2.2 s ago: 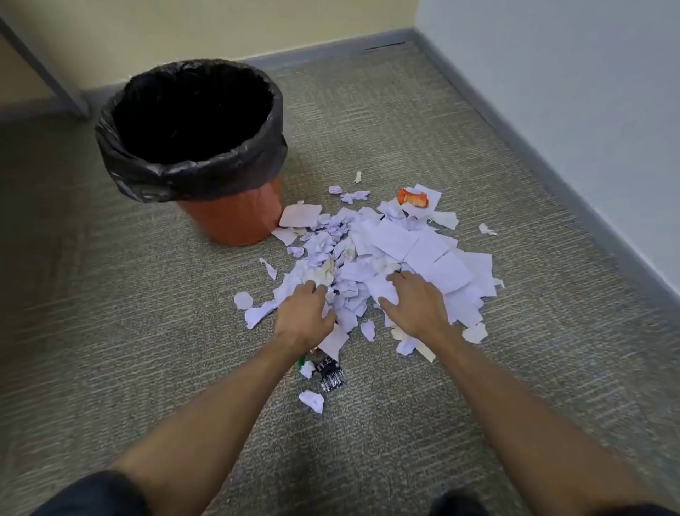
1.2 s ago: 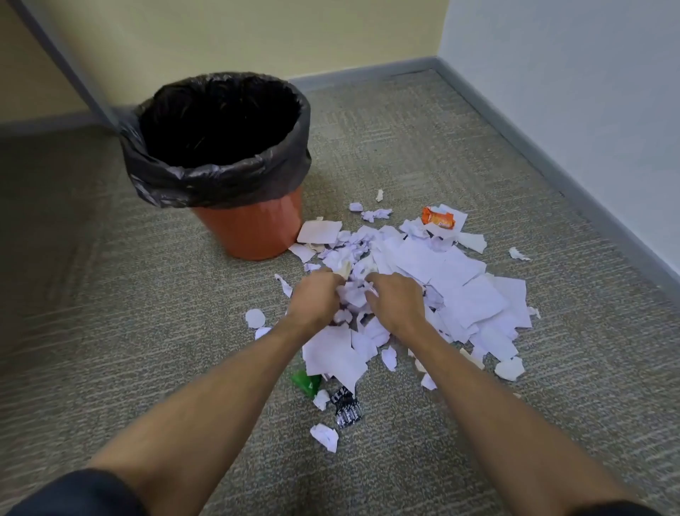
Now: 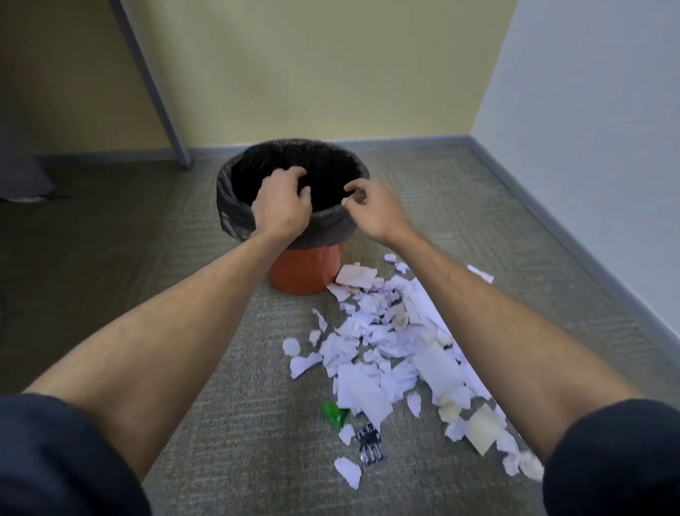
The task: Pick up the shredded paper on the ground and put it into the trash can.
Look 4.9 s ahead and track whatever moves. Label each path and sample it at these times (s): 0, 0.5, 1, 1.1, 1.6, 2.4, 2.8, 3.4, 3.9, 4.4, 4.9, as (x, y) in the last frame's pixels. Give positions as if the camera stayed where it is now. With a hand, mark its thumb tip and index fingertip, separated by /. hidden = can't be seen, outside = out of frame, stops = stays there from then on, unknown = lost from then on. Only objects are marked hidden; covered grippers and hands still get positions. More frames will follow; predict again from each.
large white paper piece: (363, 393) (363, 393) (362, 409) (362, 408) (371, 360) (338, 185) (313, 173) hidden hidden hidden hidden
small handful of white scraps: hidden hidden (345, 354) (346, 352) (343, 317) (296, 166) (289, 178) hidden hidden hidden hidden
handful of crumpled white scraps: hidden hidden hidden hidden hidden (362, 318) (362, 318) (362, 318) (369, 333) (387, 274) (336, 152)
left hand: (304, 183)/(302, 167) (336, 328)/(332, 318) (340, 362)/(344, 343) (336, 361)/(342, 351) (337, 315)/(348, 311) (291, 170)/(293, 169) (290, 173)/(293, 171) (348, 290)/(346, 281) (351, 336)/(363, 326) (364, 270)/(368, 271) (313, 151)/(318, 149)
right hand: (345, 199)/(344, 189) (365, 334)/(367, 320) (349, 402)/(360, 364) (347, 404)/(356, 367) (359, 349)/(369, 340) (334, 168)/(342, 164) (315, 149)/(324, 144) (381, 308)/(388, 297) (375, 342)/(379, 332) (392, 277)/(402, 275) (334, 145)/(348, 140)

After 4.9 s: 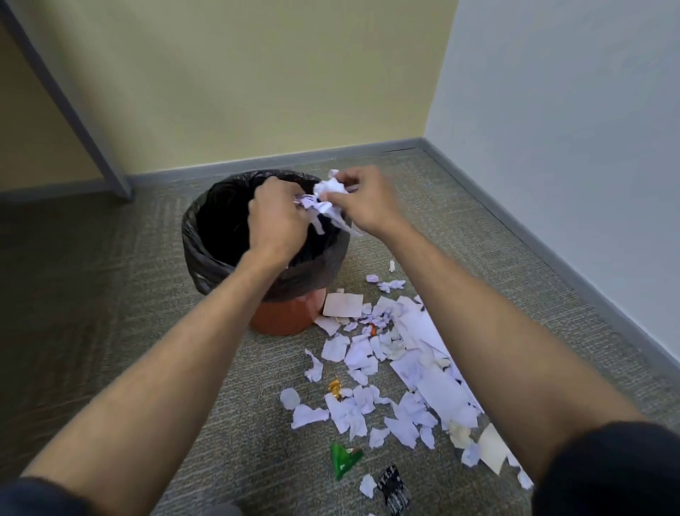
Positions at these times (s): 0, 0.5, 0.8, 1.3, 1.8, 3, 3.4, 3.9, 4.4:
paper scraps with gold wrapper: (346, 407) (346, 407) (346, 407) (348, 404) (348, 393) (296, 213) hidden hidden hidden
left hand: (300, 204)/(303, 200) (286, 240)/(283, 214) (340, 303)/(340, 297) (360, 429)/(347, 385) (343, 410)/(355, 392) (293, 218)/(290, 202) (306, 235)/(303, 218) (411, 344)/(405, 329) (413, 381)/(421, 352)
right hand: (320, 193)/(332, 184) (324, 216)/(320, 211) (371, 302)/(367, 300) (354, 380)/(366, 345) (356, 360)/(350, 338) (303, 232)/(309, 229) (369, 236)/(363, 225) (465, 351)/(463, 337) (440, 398)/(456, 368)

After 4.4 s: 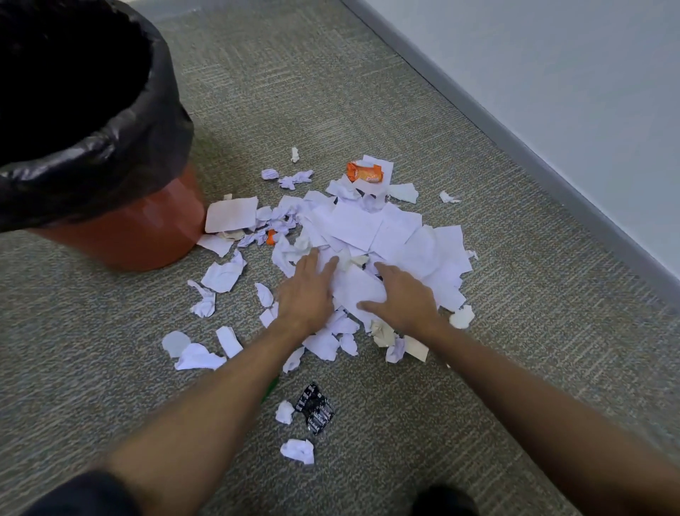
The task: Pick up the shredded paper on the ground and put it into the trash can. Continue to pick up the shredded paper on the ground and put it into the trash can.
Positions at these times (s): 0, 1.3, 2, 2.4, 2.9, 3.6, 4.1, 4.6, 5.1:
large white paper piece: (358, 289) outside hidden hidden hidden hidden hidden hidden hidden
small handful of white scraps: (316, 279) outside hidden hidden hidden hidden hidden hidden hidden
green wrapper with paper scrap: (272, 385) (272, 385) (272, 385) hidden hidden (281, 366) (91, 123) (11, 159) hidden
black wrapper with paper scrap: (314, 407) (314, 407) (314, 407) (314, 407) (310, 417) (327, 349) (166, 93) (77, 113) hidden
left hand: (327, 289)/(333, 254) outside (167, 212)/(172, 199) (284, 377)/(280, 339) (293, 411)/(295, 381) (279, 365)/(287, 358) (55, 78)/(59, 72) outside (250, 270)/(239, 246)
right hand: (358, 302)/(377, 263) (33, 9)/(61, 6) (268, 247)/(269, 225) (309, 391)/(311, 345) (291, 460)/(300, 392) (309, 368)/(308, 355) (115, 113)/(124, 95) outside (277, 249)/(275, 218)

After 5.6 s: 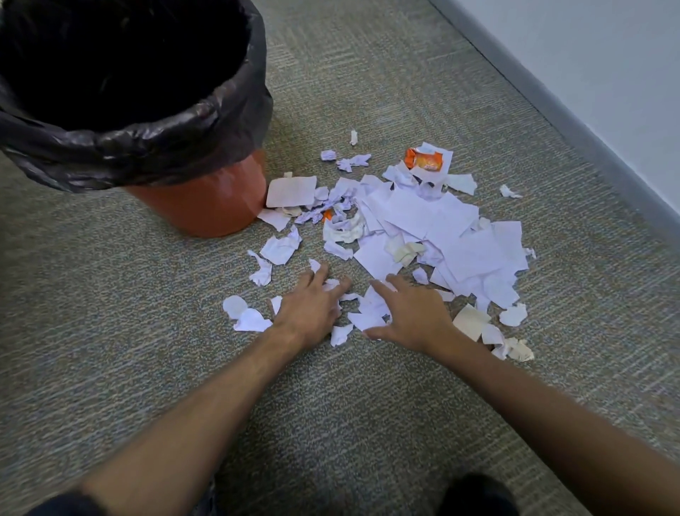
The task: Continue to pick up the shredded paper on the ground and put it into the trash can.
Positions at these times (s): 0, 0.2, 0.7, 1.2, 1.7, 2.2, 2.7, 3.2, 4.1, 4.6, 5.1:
handful of white paper scraps: (359, 304) (355, 305) (361, 283) (281, 55) (149, 30) hidden hidden hidden hidden hidden hidden
few white paper scraps: (246, 315) (246, 315) (246, 315) (246, 315) (246, 315) (246, 315) (256, 321) (259, 323) (266, 270) (279, 175) (107, 23)
small crumpled white scraps: (341, 334) (341, 334) (341, 334) (341, 334) (341, 334) (341, 334) (341, 334) (335, 326) (313, 271) (326, 162) (164, 38)
left hand: (338, 304)/(349, 275) (330, 300)/(343, 288) (332, 285)/(335, 281) (241, 79)/(231, 94) (108, 28)/(122, 8) (177, 148)/(181, 144) (273, 326)/(254, 287) (260, 327)/(262, 317) (262, 276)/(268, 274) (277, 184)/(281, 177) (121, 22)/(121, 16)
right hand: (361, 331)/(372, 276) (359, 335)/(360, 288) (365, 292)/(369, 289) (287, 86)/(303, 89) (123, 33)/(144, 5) (227, 136)/(227, 117) (326, 329)/(323, 296) (327, 332)/(327, 320) (306, 275)/(306, 265) (314, 171)/(317, 157) (163, 37)/outside

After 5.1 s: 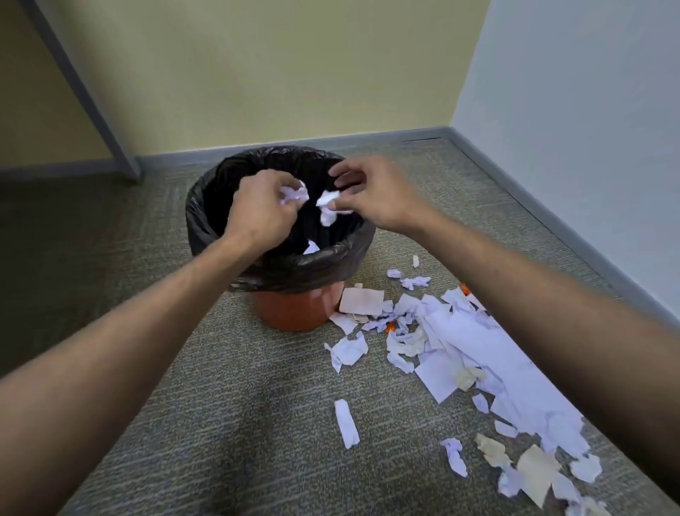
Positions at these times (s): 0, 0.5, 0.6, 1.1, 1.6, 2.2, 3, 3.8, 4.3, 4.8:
white paper strip with scrap: (346, 423) (346, 423) (346, 423) (352, 425) (403, 435) (454, 454) (451, 424) (273, 209) hidden hidden
crumpled cream paper: (492, 450) (492, 450) (492, 450) (492, 450) (493, 457) (494, 460) (498, 425) (319, 184) hidden hidden
left hand: (303, 195)/(301, 189) (354, 278)/(346, 271) (369, 323)/(360, 315) (376, 436)/(349, 402) (410, 448)/(412, 419) (466, 475)/(451, 413) (467, 416)/(460, 398) (296, 207)/(280, 181) (337, 250)/(325, 230) (492, 414)/(478, 392)
right hand: (328, 206)/(329, 176) (418, 291)/(415, 277) (443, 332)/(439, 319) (492, 467)/(497, 428) (511, 473)/(503, 458) (518, 478)/(531, 438) (492, 437)/(492, 415) (310, 198)/(317, 180) (425, 247)/(419, 238) (565, 436)/(561, 413)

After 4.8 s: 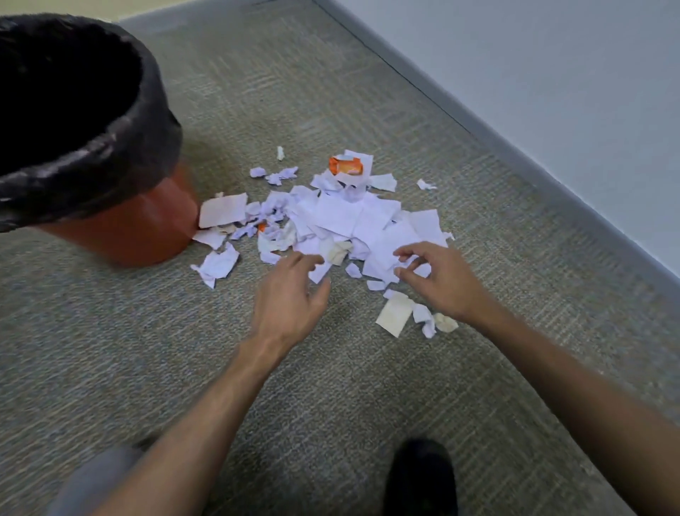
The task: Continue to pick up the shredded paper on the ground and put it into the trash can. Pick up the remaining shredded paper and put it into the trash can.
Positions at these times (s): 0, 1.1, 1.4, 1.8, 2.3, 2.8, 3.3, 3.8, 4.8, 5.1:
cream paper square: (395, 315) (397, 320) (392, 313) (368, 276) (106, 79) hidden hidden hidden hidden hidden
white and cream paper scraps: (435, 320) (433, 295) (422, 297) (419, 260) (182, 50) hidden hidden hidden hidden hidden
crumpled white paper piece: (217, 265) (217, 265) (217, 265) (217, 265) (217, 265) (217, 265) (219, 262) (222, 260) (220, 188) (137, 76)
paper scraps with orange bit: (273, 238) (273, 238) (273, 238) (273, 238) (273, 238) (273, 238) (273, 238) (266, 241) (247, 159) (169, 23)
left hand: (329, 275)/(321, 260) (398, 309)/(400, 301) (395, 302)/(395, 292) (368, 261)/(364, 255) (97, 72)/(98, 80) outside (220, 217)/(210, 210) (235, 272)/(216, 250) (209, 187)/(208, 180) (120, 82)/(118, 70)
right hand: (397, 272)/(397, 255) (431, 301)/(434, 295) (419, 299)/(424, 296) (402, 257)/(410, 253) (183, 63)/(198, 52) (45, 26)/(44, 34) (266, 195)/(265, 183) (269, 260)/(260, 220) (241, 175)/(248, 157) (153, 46)/(167, 22)

